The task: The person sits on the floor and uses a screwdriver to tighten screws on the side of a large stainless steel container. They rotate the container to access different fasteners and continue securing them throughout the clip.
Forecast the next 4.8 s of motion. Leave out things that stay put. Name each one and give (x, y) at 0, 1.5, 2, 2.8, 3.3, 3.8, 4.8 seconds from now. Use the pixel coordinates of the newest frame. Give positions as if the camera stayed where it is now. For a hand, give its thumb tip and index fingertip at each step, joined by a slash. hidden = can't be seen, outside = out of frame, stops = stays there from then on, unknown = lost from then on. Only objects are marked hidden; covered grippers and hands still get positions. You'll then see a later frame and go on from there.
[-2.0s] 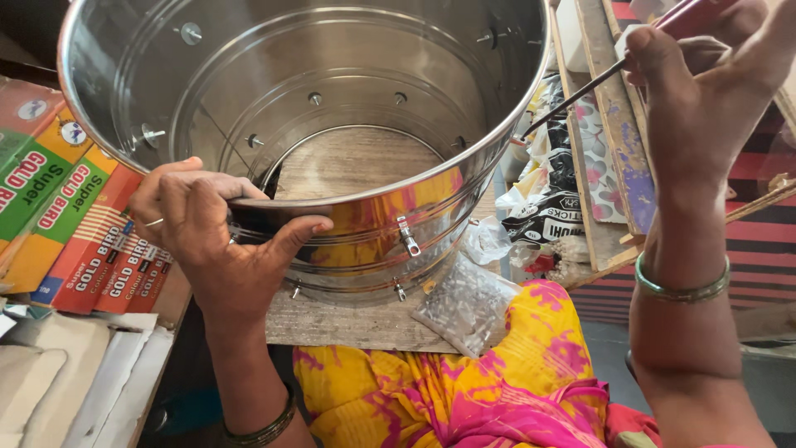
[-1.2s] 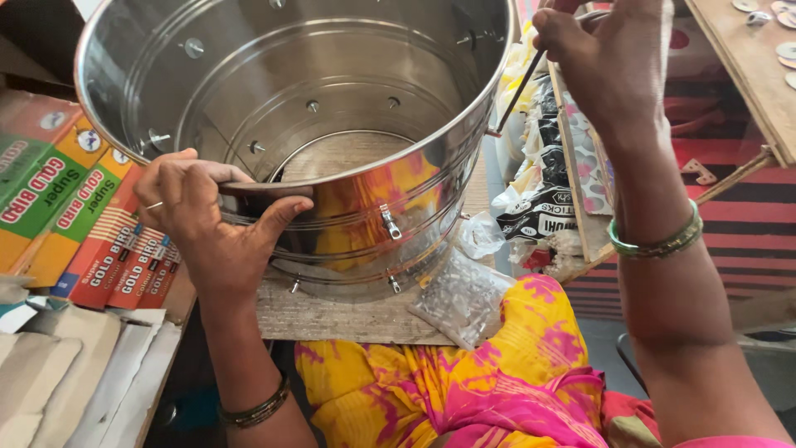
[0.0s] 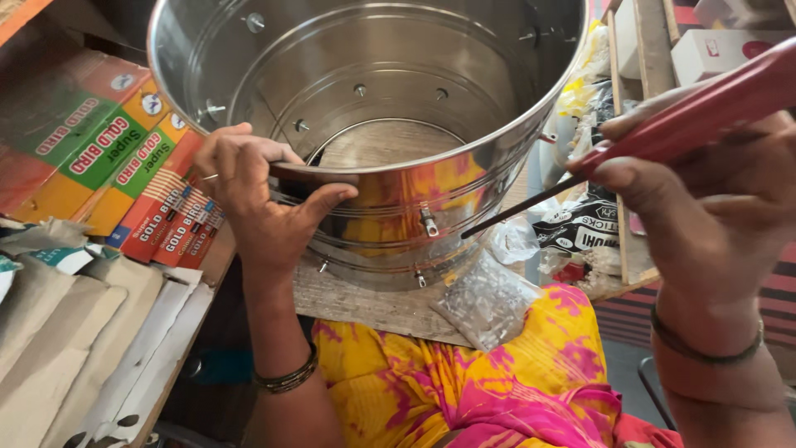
large stainless steel cylindrical container: (371, 115) (363, 103) (372, 90) (373, 86) (370, 85) (356, 107) (344, 125)
red-handled screwdriver: (609, 156) (655, 46) (616, 48) (581, 78) (576, 155) (571, 221) (567, 390)
right hand: (625, 158)/(661, 128) (680, 59)/(735, 3) (635, 14)/(628, 17) (587, 46)/(590, 40) (542, 97)/(533, 99) (593, 200)/(585, 213) (575, 406)/(568, 397)

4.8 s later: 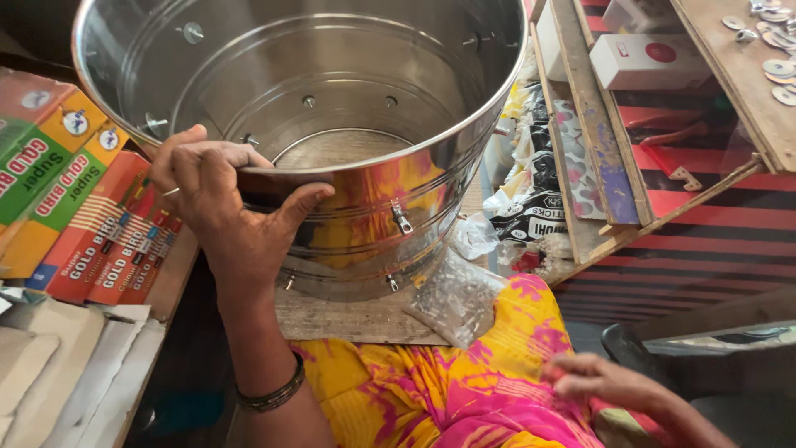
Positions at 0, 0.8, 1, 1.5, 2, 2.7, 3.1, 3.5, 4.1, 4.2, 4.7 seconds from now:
red-handled screwdriver: (547, 371) (503, 225) (501, 222) (512, 223) (504, 209) (449, 291) stops
right hand: (557, 385)/(548, 378) (493, 247)/(492, 253) (490, 242)/(489, 248) (508, 237)/(496, 231) (508, 227)/(500, 230) (510, 164)/(502, 156) (500, 129)/(498, 116) (499, 125)/(498, 117) (500, 117)/(491, 123) (502, 111)/(492, 125) (496, 123)/(501, 136)

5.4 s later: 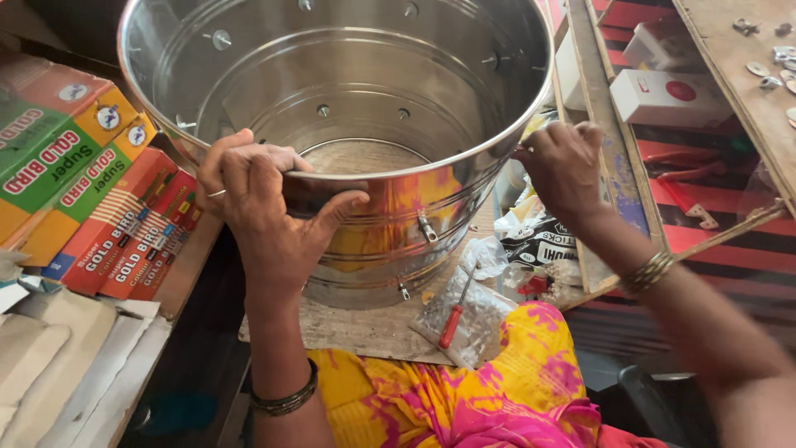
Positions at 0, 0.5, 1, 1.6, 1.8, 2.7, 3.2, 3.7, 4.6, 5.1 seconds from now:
large stainless steel cylindrical container: (338, 133) (352, 133) (352, 129) (355, 128) (355, 128) (353, 129) stops
left hand: (372, 201)/(295, 169) (366, 211)/(291, 183) (364, 212)/(291, 183) (360, 211)/(286, 184) stops
right hand: (514, 154)/(525, 146) (521, 157)/(521, 148) (517, 164)/(516, 149) (516, 166)/(514, 155) (515, 167)/(512, 156) (512, 170)/(510, 158) (511, 172)/(508, 160) (511, 172)/(507, 160) (509, 177)/(506, 167) (511, 184)/(508, 179)

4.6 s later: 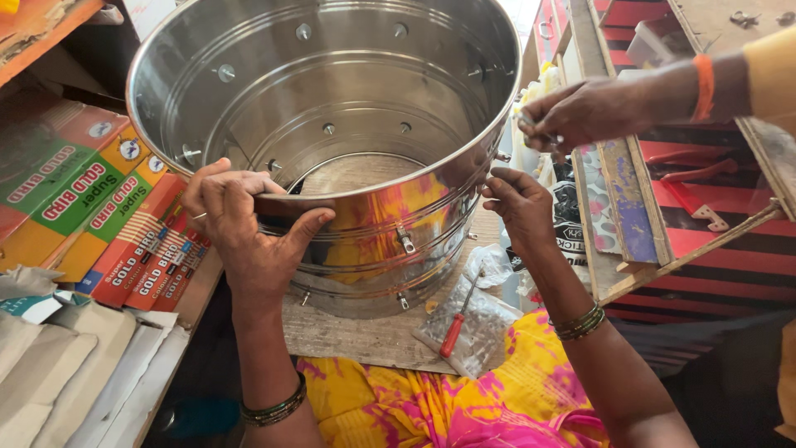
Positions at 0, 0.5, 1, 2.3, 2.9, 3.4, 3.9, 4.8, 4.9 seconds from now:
large stainless steel cylindrical container: (330, 146) (328, 146) (321, 152) (338, 211) (333, 216) (333, 213) (322, 217) (326, 208) (329, 208)
red-handled screwdriver: (459, 316) (459, 316) (459, 316) (454, 304) (456, 279) (493, 280) (440, 262) (479, 224) (455, 241)
left hand: (339, 218)/(275, 196) (338, 215)/(273, 193) (338, 212)/(272, 191) (350, 199)/(269, 166) (354, 192)/(272, 156) (353, 192)/(283, 176) (353, 194)/(280, 178) (351, 202)/(277, 179) (354, 203)/(282, 178)
right hand: (497, 182)/(494, 172) (499, 188)/(497, 183) (470, 261)/(465, 257) (466, 327)/(447, 316) (506, 262)/(513, 249) (606, 254)/(608, 238) (561, 214)/(565, 200) (524, 196)/(524, 197) (494, 217)/(487, 227)

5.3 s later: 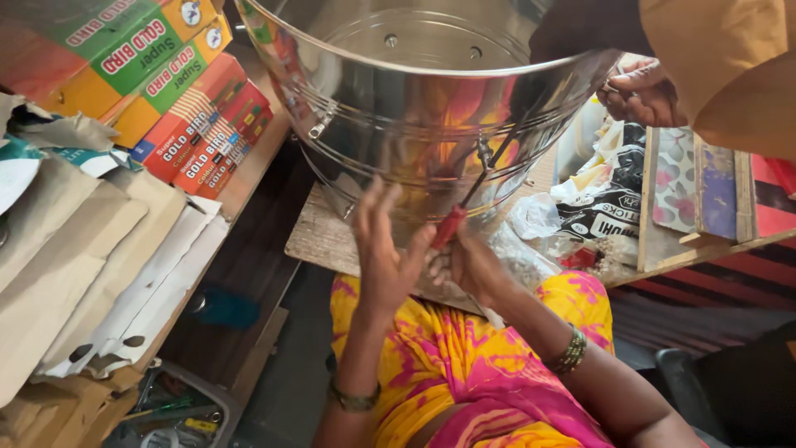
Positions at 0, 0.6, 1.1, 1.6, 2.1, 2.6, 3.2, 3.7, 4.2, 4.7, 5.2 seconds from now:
large stainless steel cylindrical container: (423, 93) (423, 93) (423, 93) (423, 93) (423, 93) (423, 93) (423, 93) (423, 93) (434, 88) (440, 86) (444, 88)
red-handled screwdriver: (465, 203) (443, 162) (506, 155) (470, 171) (478, 162) (489, 167) (487, 165) (495, 156) (394, 240) (260, 215) (217, 180)
left hand: (428, 224)/(393, 182) (440, 177)/(437, 138) (492, 185)/(492, 150) (481, 236)/(471, 209) (511, 191)/(509, 185) (510, 196)/(498, 187) (483, 207)/(467, 201) (483, 205)/(479, 195) (408, 270)/(406, 260) (238, 267)/(216, 246) (200, 212)/(137, 193)
right hand: (466, 219)/(432, 235) (466, 178)/(472, 139) (519, 151)/(541, 112) (518, 201)/(527, 187) (526, 195)/(523, 180) (494, 149)/(468, 125) (531, 148)/(502, 128) (532, 136)/(515, 122) (519, 95)/(511, 78) (459, 89)/(476, 55) (457, 90)/(480, 54)

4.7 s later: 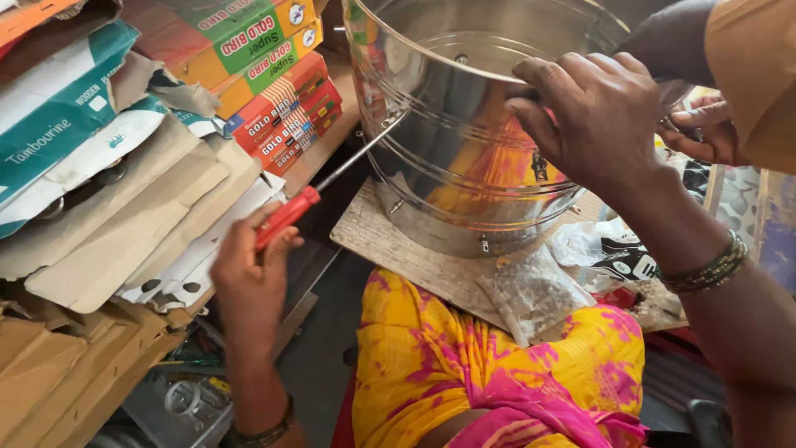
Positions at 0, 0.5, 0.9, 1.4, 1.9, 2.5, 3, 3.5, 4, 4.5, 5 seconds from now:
large stainless steel cylindrical container: (495, 100) (498, 100) (497, 98) (492, 94) (492, 88) (487, 83) (504, 81) (507, 84) (521, 69) (559, 41) (558, 43)
red-handled screwdriver: (317, 189) (305, 141) (323, 118) (340, 67) (358, 40) (320, 120) (400, 214) (439, 216) (282, 57) (328, 159) (352, 212)
left hand: (290, 229)/(276, 208) (287, 164)/(247, 138) (309, 131)/(277, 94) (345, 62)/(314, 39) outside (269, 80)/(273, 94) (418, 240)/(404, 221) (491, 260)/(484, 234) (280, 40)/(241, 9) (294, 134)/(288, 131) (403, 200)/(396, 197)
right hand: (511, 107)/(531, 80) (509, 107)/(534, 79) (509, 103)/(533, 77) (510, 102)/(536, 78) (521, 107)/(544, 79) (518, 109)/(538, 81) (520, 111)/(544, 84) (511, 130)/(526, 101) (505, 148)/(531, 111) (521, 147)/(547, 111) (513, 146)/(538, 116)

